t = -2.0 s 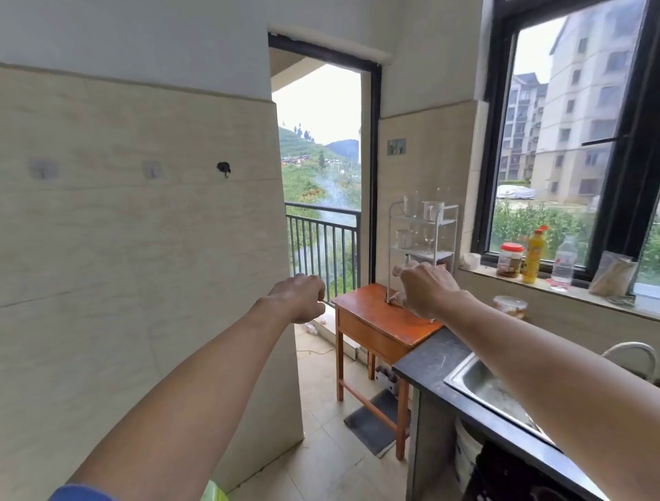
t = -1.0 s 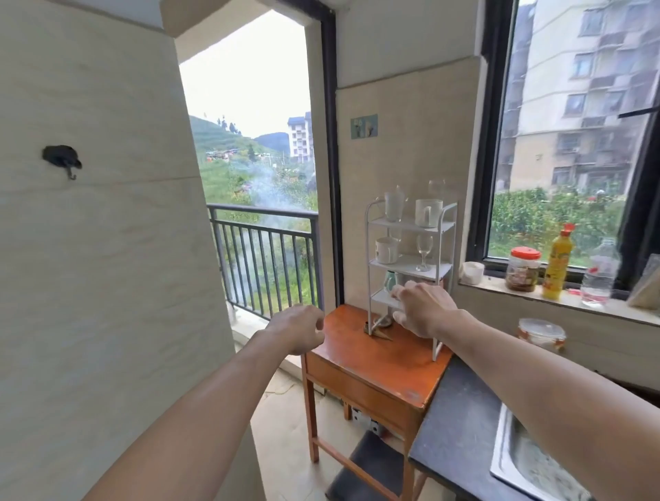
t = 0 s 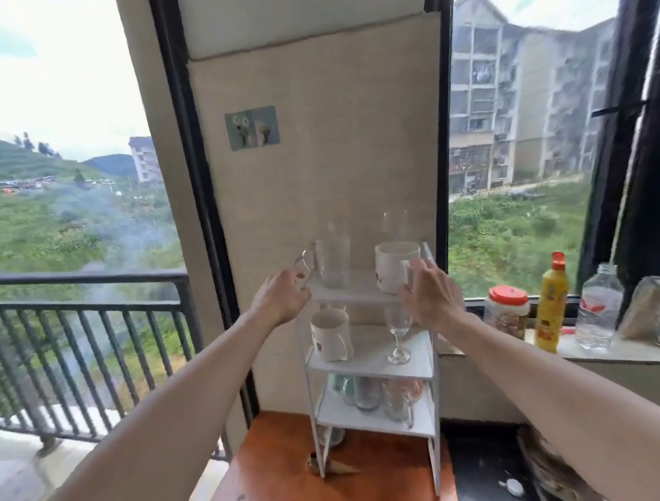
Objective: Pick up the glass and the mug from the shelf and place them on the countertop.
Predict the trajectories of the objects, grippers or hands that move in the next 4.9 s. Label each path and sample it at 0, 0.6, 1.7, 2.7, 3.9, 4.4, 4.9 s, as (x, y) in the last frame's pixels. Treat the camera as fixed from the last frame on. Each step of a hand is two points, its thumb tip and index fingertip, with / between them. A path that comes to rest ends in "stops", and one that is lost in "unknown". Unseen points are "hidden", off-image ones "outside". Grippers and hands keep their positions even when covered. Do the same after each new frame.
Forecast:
ribbed clear glass mug: (332, 260) (330, 260) (458, 414) hidden hidden hidden hidden
white mug with orange pattern: (396, 267) (389, 267) (630, 471) hidden hidden hidden hidden
left hand: (308, 289)/(303, 276) (315, 250)/(312, 262) (428, 384)/(421, 409) unknown
right hand: (403, 283)/(410, 270) (395, 264)/(389, 275) outside unknown

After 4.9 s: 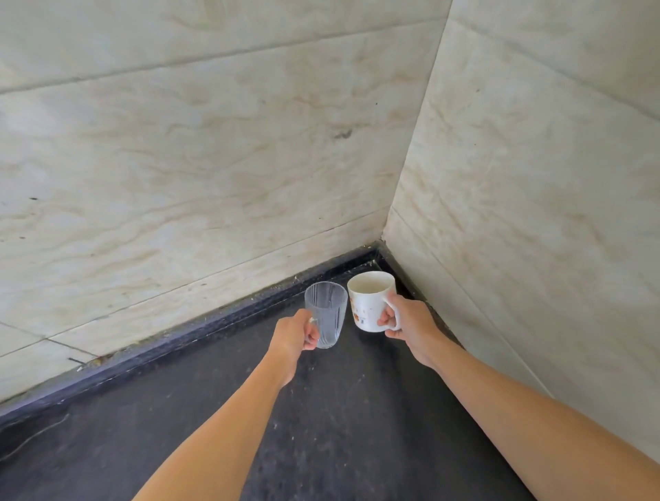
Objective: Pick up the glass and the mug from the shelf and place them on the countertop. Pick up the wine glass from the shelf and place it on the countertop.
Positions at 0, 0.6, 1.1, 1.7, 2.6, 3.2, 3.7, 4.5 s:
ribbed clear glass mug: (325, 314) (329, 295) stops
white mug with orange pattern: (371, 301) (368, 279) stops
left hand: (307, 319)/(308, 338) (305, 295)/(314, 305) (282, 340)/(272, 354) unknown
right hand: (386, 298)/(384, 319) (385, 290)/(382, 307) (384, 320)/(387, 330) outside unknown

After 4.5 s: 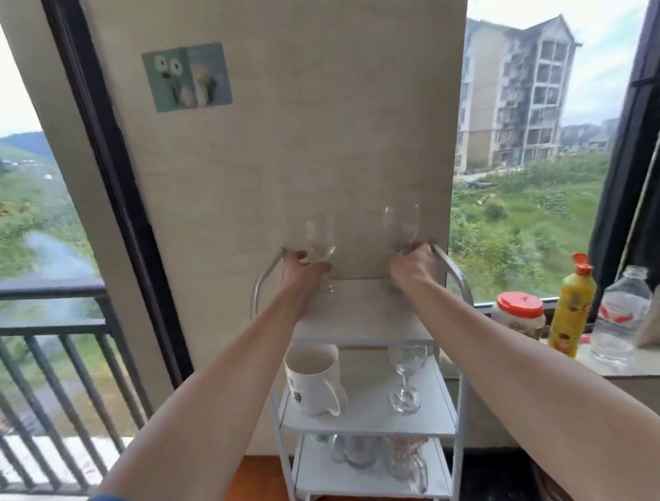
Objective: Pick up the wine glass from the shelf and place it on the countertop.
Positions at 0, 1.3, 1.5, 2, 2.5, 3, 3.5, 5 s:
small clear wine glass: (322, 248) outside hidden hidden hidden hidden hidden hidden
left hand: (330, 266)/(310, 255) outside unknown

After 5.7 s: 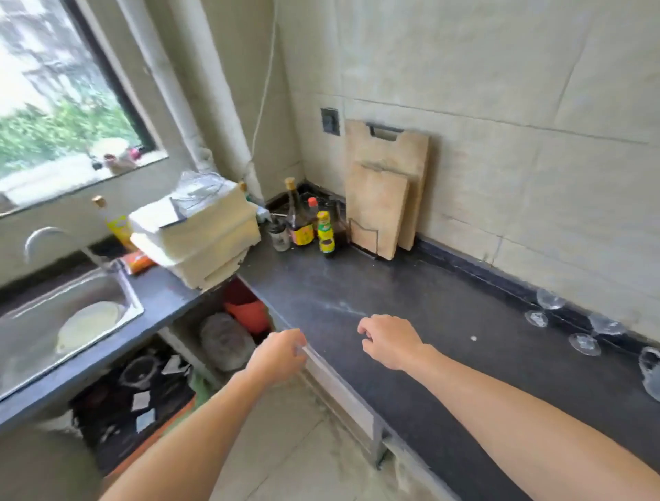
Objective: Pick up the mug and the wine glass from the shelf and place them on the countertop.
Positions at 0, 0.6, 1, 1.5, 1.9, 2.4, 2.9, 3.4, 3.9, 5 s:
white mug with dark print: hidden outside outside outside outside outside outside outside outside (165, 367)
small clear wine glass: hidden outside outside outside outside outside outside outside outside (244, 433)
left hand: (302, 353)/(304, 344) outside outside outside outside outside outside outside outside (171, 341)/(142, 350)
right hand: (366, 334)/(360, 326) outside outside outside outside outside outside outside outside (219, 415)/(261, 401)

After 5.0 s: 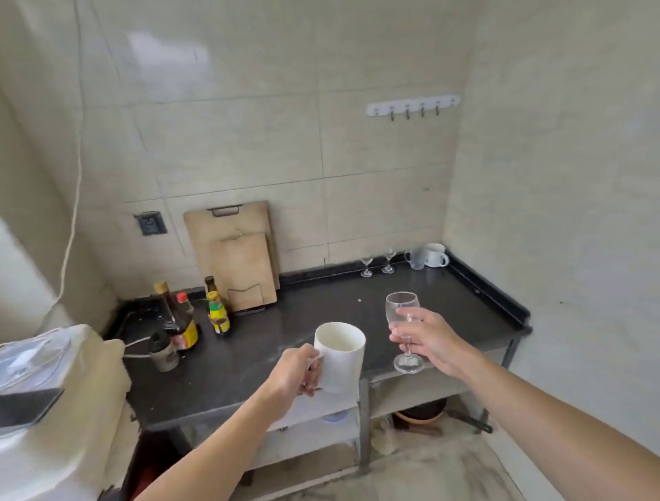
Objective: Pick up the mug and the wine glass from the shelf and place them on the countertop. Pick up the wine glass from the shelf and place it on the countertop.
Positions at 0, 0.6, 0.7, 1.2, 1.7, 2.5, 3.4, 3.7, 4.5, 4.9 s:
white mug with dark print: (338, 356) (410, 277) (412, 269) (400, 254) (409, 250) (411, 248) hidden hidden hidden hidden
small clear wine glass: (404, 331) (459, 282) (455, 274) (438, 264) (439, 259) (431, 262) stops
left hand: (314, 356)/(309, 372) (391, 288)/(391, 291) (393, 282)/(394, 284) (389, 269)/(391, 269) (400, 266)/(402, 266) (401, 267)/(402, 268) (274, 402)/(277, 409) outside unknown
right hand: (392, 332)/(395, 313) (450, 284)/(453, 272) (447, 274)/(449, 265) (431, 266)/(436, 259) (433, 262)/(439, 254) (432, 274)/(440, 272) (299, 349)/(288, 350) outside unknown

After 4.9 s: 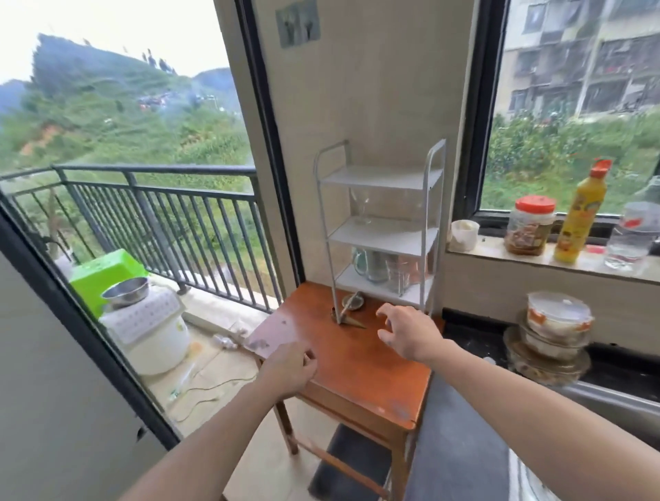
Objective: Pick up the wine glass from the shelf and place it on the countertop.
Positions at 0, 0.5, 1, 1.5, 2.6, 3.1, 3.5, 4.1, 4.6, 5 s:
small clear wine glass: (361, 204) (361, 204) (356, 206) (363, 208) (494, 375) hidden hidden hidden hidden hidden
small clear wine glass: (418, 210) (418, 210) (413, 213) (404, 214) (638, 494) hidden hidden hidden hidden hidden
left hand: (315, 359)/(316, 363) (334, 257)/(336, 259) (360, 216)/(350, 202) (365, 219)/(368, 212) (507, 407)/(522, 379) unknown
right hand: (378, 328)/(377, 310) (377, 240)/(391, 229) (405, 218)/(426, 207) (399, 223)/(403, 217) (585, 467)/(634, 464) unknown

